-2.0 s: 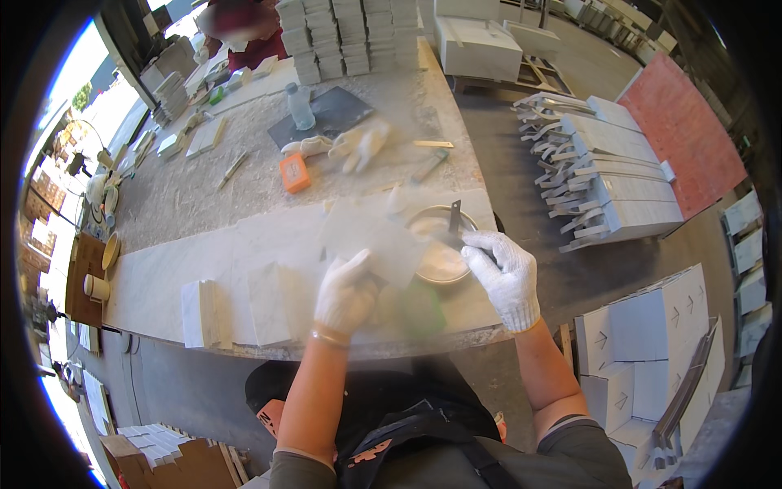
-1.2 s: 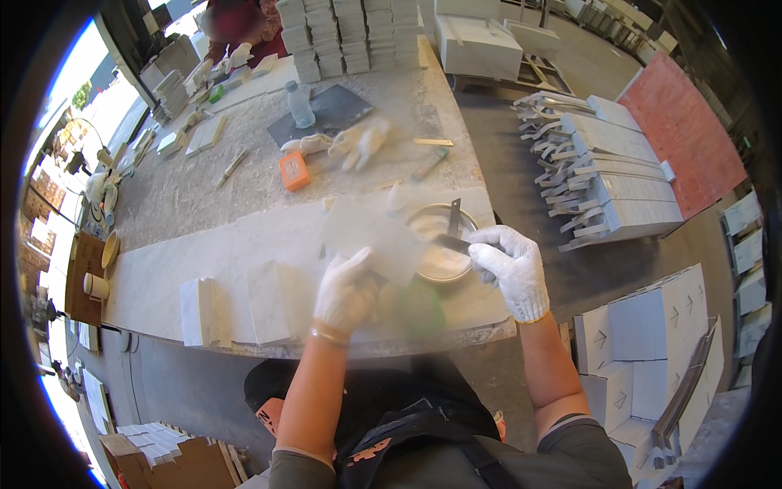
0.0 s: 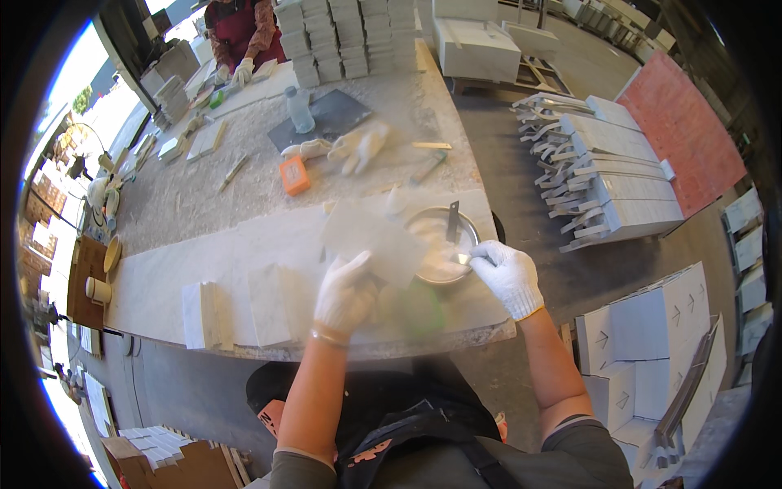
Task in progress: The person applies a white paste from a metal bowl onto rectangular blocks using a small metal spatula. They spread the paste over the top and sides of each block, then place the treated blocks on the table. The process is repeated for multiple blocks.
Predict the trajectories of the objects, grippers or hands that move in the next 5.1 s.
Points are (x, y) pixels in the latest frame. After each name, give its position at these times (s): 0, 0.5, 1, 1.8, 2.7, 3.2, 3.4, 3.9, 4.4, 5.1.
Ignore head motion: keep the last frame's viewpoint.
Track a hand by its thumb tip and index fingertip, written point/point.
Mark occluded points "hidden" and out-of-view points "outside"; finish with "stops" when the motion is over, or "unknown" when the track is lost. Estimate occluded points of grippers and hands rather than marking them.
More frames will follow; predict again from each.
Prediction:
small white glue bottle: (395, 203) (395, 203) (399, 199) (465, 241) (463, 242) (463, 241) (462, 242) (462, 240) (457, 240) (453, 237)
right hand: (473, 255)/(474, 255) (430, 209)/(432, 182) (406, 202)/(402, 188) (475, 251)/(468, 236) (474, 253)/(465, 237) (473, 254)/(463, 238) (475, 254)/(465, 238) (472, 253)/(464, 238) (469, 250)/(458, 236) (464, 248)/(454, 236)

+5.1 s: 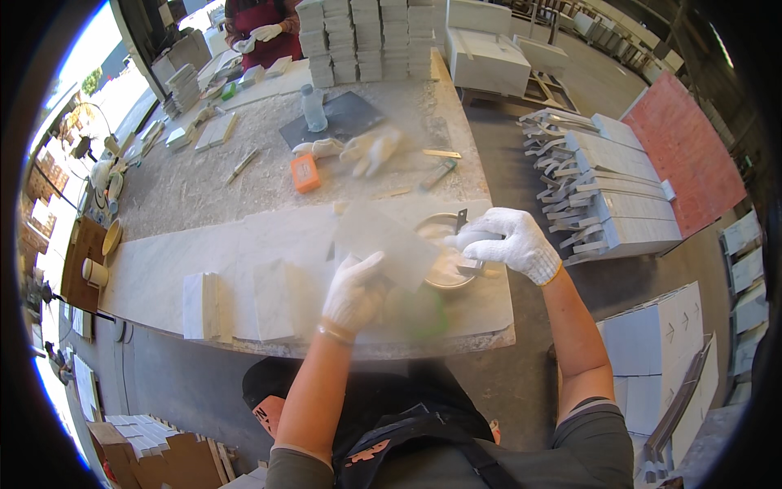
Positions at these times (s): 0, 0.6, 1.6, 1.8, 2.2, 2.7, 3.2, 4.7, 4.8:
rectangular marble tile: (386, 247) (386, 248) (387, 239) (393, 234) (394, 233) (396, 232) (395, 232) (371, 279) (370, 281)
small flat metal spatula blade: (472, 270) (472, 270) (473, 270) (471, 254) (463, 249) (459, 238) (457, 252) (455, 285) (466, 269)
small white glue bottle: (466, 241) (406, 193) hidden hidden hidden hidden hidden (395, 217) (395, 217)
left hand: (382, 258)/(373, 228) (381, 258)/(380, 235) (387, 255)/(385, 233) (391, 249)/(391, 231) (397, 250)/(398, 238) (401, 251)/(399, 237) (403, 253)/(398, 237) (359, 278)/(362, 265) (361, 279)/(362, 265)
right hand: (473, 253)/(463, 241) (413, 199)/(409, 185) (478, 269)/(478, 261) (473, 254)/(471, 249) (463, 250)/(462, 248) (466, 244)/(464, 236) (458, 256)/(460, 255) (473, 297)/(474, 282) (478, 278)/(480, 263)

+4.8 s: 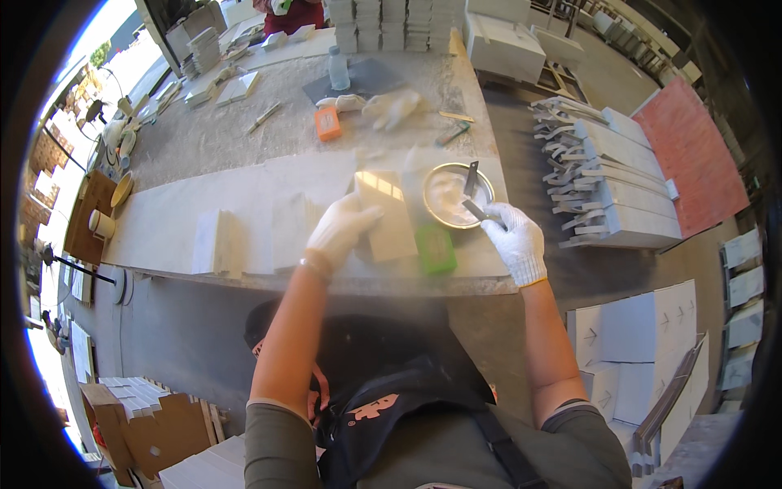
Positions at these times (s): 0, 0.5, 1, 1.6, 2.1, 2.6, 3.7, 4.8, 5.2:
green plastic box: (435, 248) (435, 248) (436, 248) (423, 238) (421, 233) (419, 218) (417, 236) (418, 221) (419, 222)
left hand: (379, 212)/(379, 203) (369, 210)/(353, 192) (400, 201)/(394, 182) (398, 203)/(396, 182) (398, 202)/(394, 187) (397, 201)/(396, 184) (395, 195)/(395, 178) stops
right hand: (486, 224)/(489, 211) (457, 239)/(464, 219) (437, 265)/(444, 233) (423, 257)/(430, 215) (423, 254)/(429, 216) (418, 235)/(425, 207) (417, 260)/(429, 214) (415, 247)/(424, 211) (418, 245)/(427, 210)

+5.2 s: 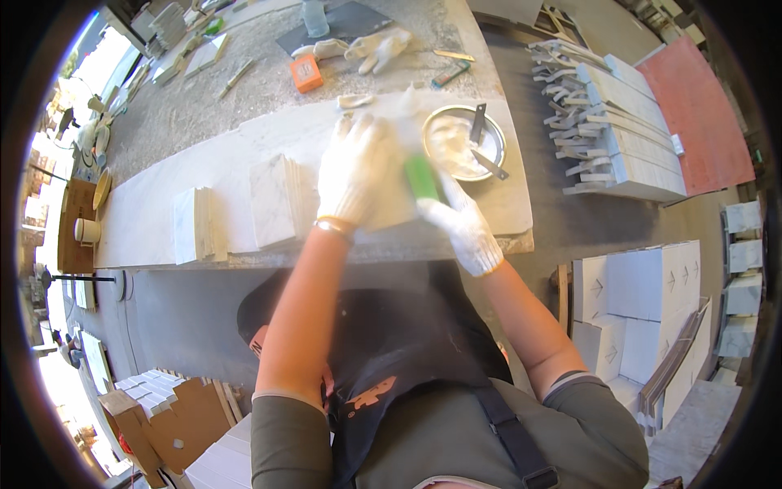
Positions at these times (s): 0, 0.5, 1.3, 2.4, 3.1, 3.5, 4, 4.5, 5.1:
small flat metal spatula blade: (489, 164) (489, 164) (484, 161) (404, 187) (414, 206) (403, 183) (403, 179) (402, 191) (421, 217)
green plastic box: (422, 178) (425, 187) (431, 218) stops
right hand: (422, 207)/(428, 163) (426, 214)/(429, 171) (466, 197)/(475, 172) (424, 191)/(415, 177) (439, 216)/(430, 199) (425, 191)/(416, 176) (424, 188)/(415, 173) (424, 201)/(415, 185) (443, 233)/(433, 215)

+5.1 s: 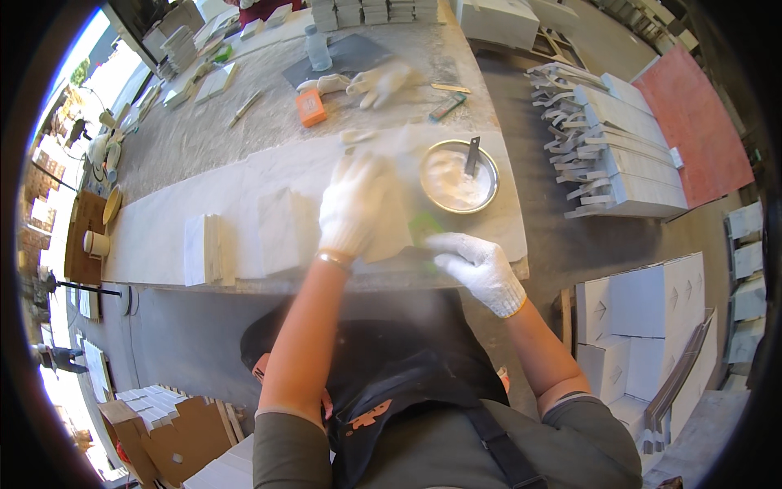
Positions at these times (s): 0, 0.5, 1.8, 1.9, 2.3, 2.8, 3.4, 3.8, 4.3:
small flat metal spatula blade: (418, 248) (444, 234) (396, 212) (397, 231) (397, 228) (403, 246) (395, 229) (399, 237) (398, 242)
right hand: (438, 264)/(429, 247) (450, 245)/(449, 238) (407, 226)/(395, 212) (408, 242)/(394, 229) (410, 240)/(396, 228) (412, 251)/(399, 239) (409, 239)/(396, 227) (411, 249)/(395, 234) (409, 249)/(396, 237)

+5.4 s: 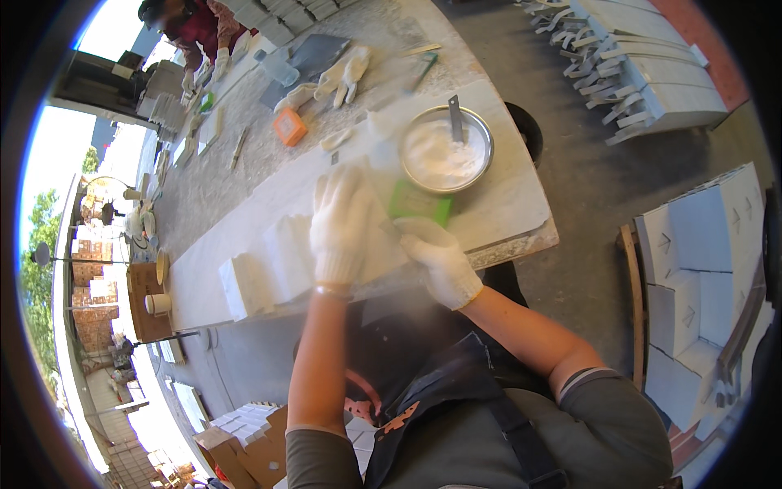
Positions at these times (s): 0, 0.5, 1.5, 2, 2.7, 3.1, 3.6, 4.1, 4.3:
small flat metal spatula blade: (391, 229) (391, 224) (384, 206) (402, 241) (458, 245) (422, 293) (415, 317) (416, 221) (398, 218)
left hand: (362, 195)/(353, 172) (362, 196)/(352, 173) (363, 197)/(353, 173) (364, 194)/(351, 173) (352, 204)/(338, 181) (411, 325)/(400, 300) (394, 321)/(401, 313) (347, 237)/(343, 219) (366, 200)/(361, 177)
right hand: (407, 236)/(394, 224) (406, 234)/(393, 222) (401, 215)/(389, 202) (412, 247)/(399, 233) (472, 274)/(465, 241) (444, 316)/(433, 280) (441, 331)/(425, 307) (446, 229)/(435, 212) (420, 220)/(410, 207)

